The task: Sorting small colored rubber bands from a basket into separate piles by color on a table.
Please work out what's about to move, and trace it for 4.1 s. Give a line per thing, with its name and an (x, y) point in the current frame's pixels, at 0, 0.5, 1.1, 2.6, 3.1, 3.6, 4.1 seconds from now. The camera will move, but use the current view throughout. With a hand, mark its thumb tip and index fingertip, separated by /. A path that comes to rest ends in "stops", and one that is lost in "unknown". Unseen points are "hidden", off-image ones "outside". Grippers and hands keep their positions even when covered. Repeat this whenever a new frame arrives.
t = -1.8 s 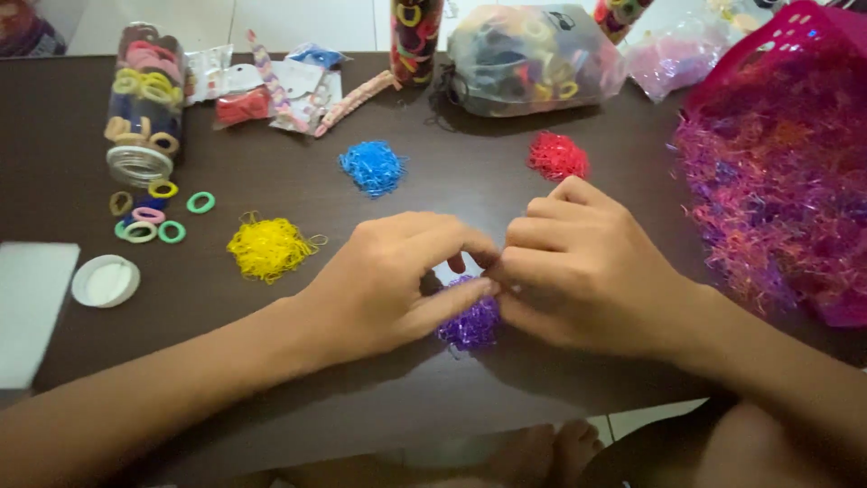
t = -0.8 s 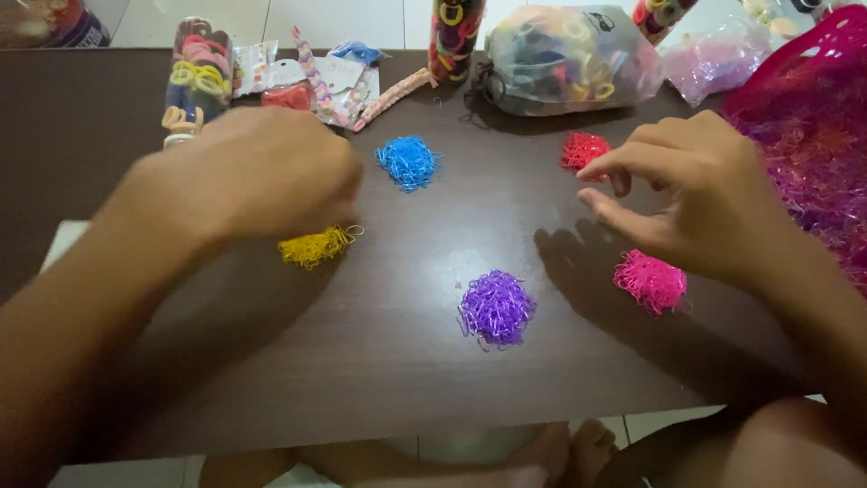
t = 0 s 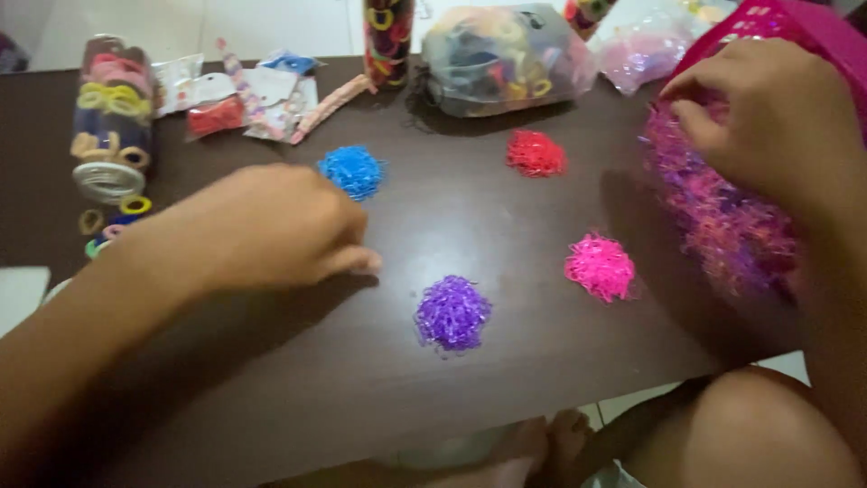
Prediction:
left hand: (363, 265)/(329, 251) (420, 278)/(377, 269) (419, 286)/(378, 272) (419, 288)/(380, 271) (420, 289)/(379, 272) (420, 290)/(379, 270) (420, 282)/(380, 270)
right hand: (684, 103)/(680, 90) (690, 128)/(674, 109) (677, 122)/(679, 108) (666, 134)/(656, 123) (651, 143)/(653, 129) (645, 148)/(654, 131) (653, 141)/(650, 134)

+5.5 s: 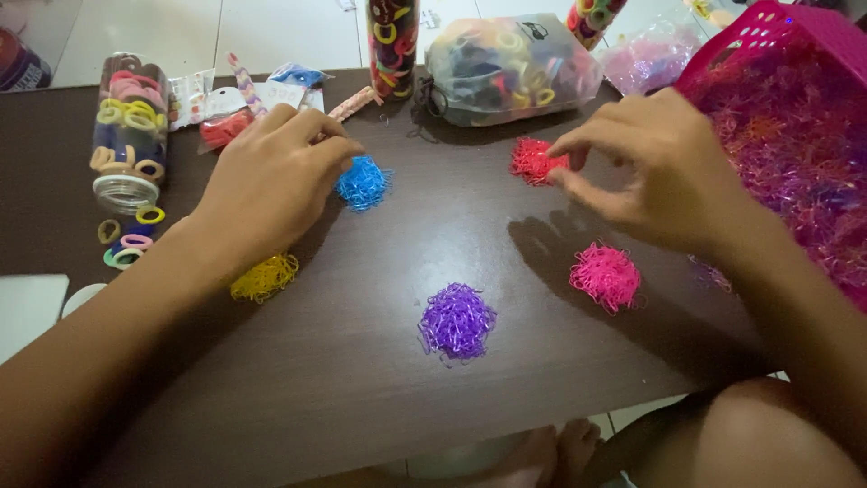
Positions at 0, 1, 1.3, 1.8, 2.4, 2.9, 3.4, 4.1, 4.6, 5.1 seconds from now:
left hand: (345, 159)/(357, 145) (403, 251)/(392, 162) (407, 255)/(391, 155) (415, 273)/(454, 240) stops
right hand: (562, 172)/(560, 160) (647, 141)/(659, 129) (649, 140)/(653, 125) (668, 130)/(670, 113) (669, 129)/(673, 114) (641, 141)/(636, 129) (675, 129)/(674, 119) (676, 141)/(671, 123) (678, 133)/(682, 119) (651, 151)/(664, 124)

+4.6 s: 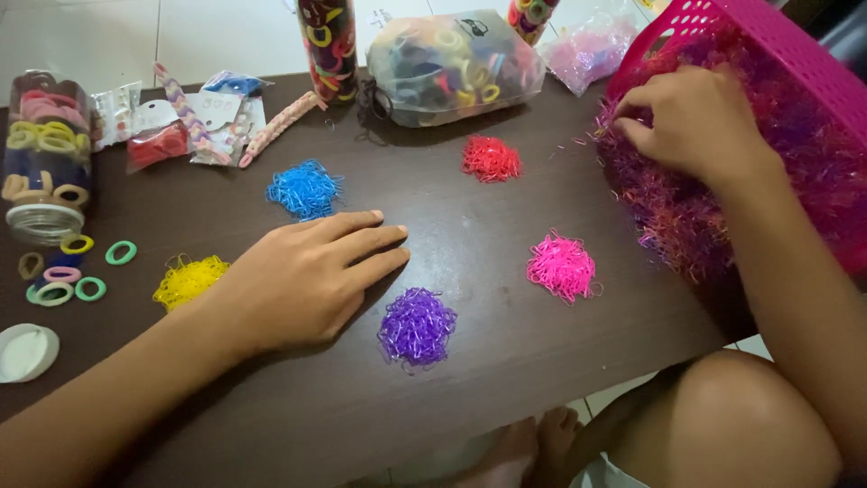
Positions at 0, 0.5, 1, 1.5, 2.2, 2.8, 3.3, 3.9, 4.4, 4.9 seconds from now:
small red rubber band: hidden hidden hidden hidden (584, 138) (514, 134) (498, 137) (500, 144) hidden hidden
right hand: (623, 123)/(627, 109) (600, 142)/(610, 115) (616, 129)/(617, 112) (589, 133)/(588, 121) (595, 134)/(613, 118) (526, 141)/(514, 119) (553, 148)/(503, 118) (509, 145)/(510, 134) (504, 142)/(494, 132) (506, 148)/(495, 136)

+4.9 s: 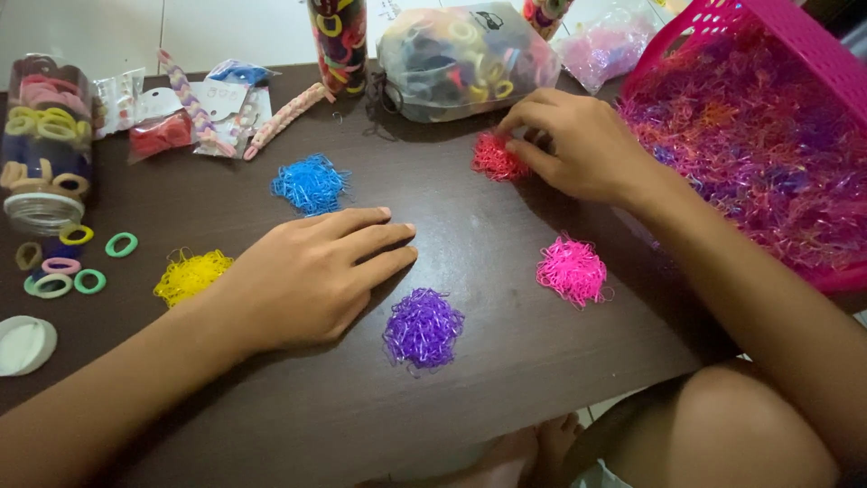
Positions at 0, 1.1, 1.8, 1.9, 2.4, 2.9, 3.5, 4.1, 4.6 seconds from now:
right hand: (516, 145)/(505, 132) (656, 106)/(639, 98) (543, 139)/(501, 126) (576, 141)/(517, 124) (603, 139)/(594, 125) (577, 121)/(585, 115) (600, 137)/(613, 128) (596, 137)/(615, 131) (613, 193)/(593, 187)

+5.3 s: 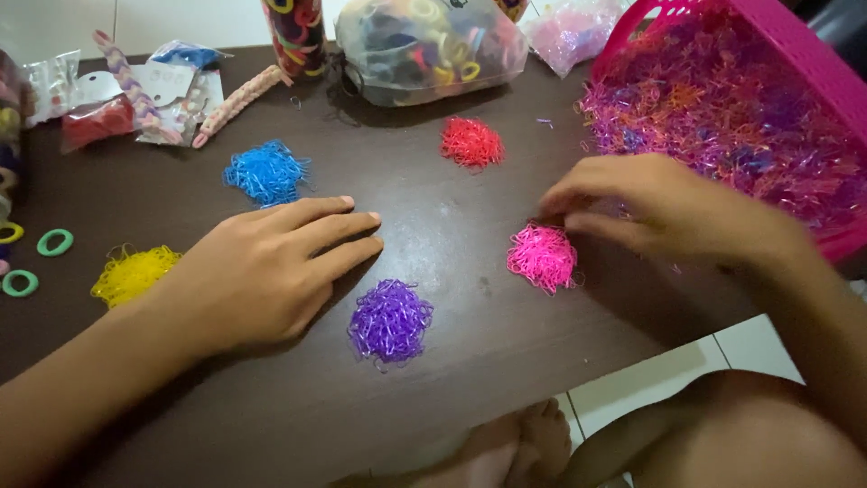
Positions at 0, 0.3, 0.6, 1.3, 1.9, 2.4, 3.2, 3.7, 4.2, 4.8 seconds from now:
small purple rubber band: (545, 122) (545, 122) (545, 122) hidden hidden (428, 208) hidden hidden hidden hidden
left hand: (328, 273)/(376, 239) (330, 277)/(374, 242) (334, 273)/(377, 238) (347, 275)/(375, 242) (349, 276)/(375, 243) (377, 322)/(393, 245) (395, 365)/(423, 313) (393, 364)/(422, 323) (389, 367)/(420, 323) (398, 375)/(416, 326)
right hand: (576, 232)/(548, 215) (582, 275)/(558, 213) (594, 141)/(592, 122) (562, 103)/(561, 93) (559, 126)/(564, 109) (456, 217)/(436, 201) (588, 130)/(573, 113) (598, 154)/(600, 130) (599, 138)/(597, 123) (586, 103)/(589, 85)

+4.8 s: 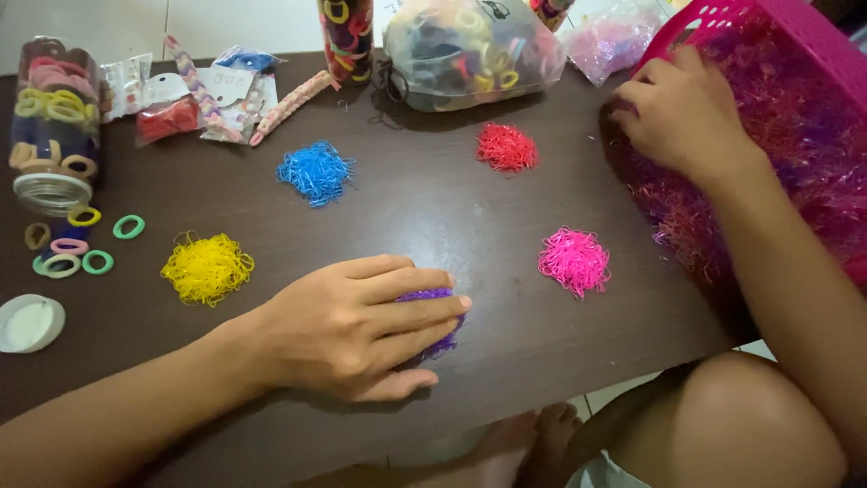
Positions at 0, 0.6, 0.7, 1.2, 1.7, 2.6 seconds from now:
small yellow rubber band: hidden hidden hidden (497, 203) (417, 263) hidden
left hand: (434, 369)/(452, 322) (433, 367)/(451, 327) (431, 370)/(449, 330) (425, 290)/(424, 240) (399, 272)/(396, 264) (255, 218)/(224, 211)
right hand: (619, 111)/(622, 93) (625, 104)/(626, 90) (624, 105)/(630, 90) (522, 202)/(516, 199) (435, 259)/(429, 250) (659, 131)/(635, 119)

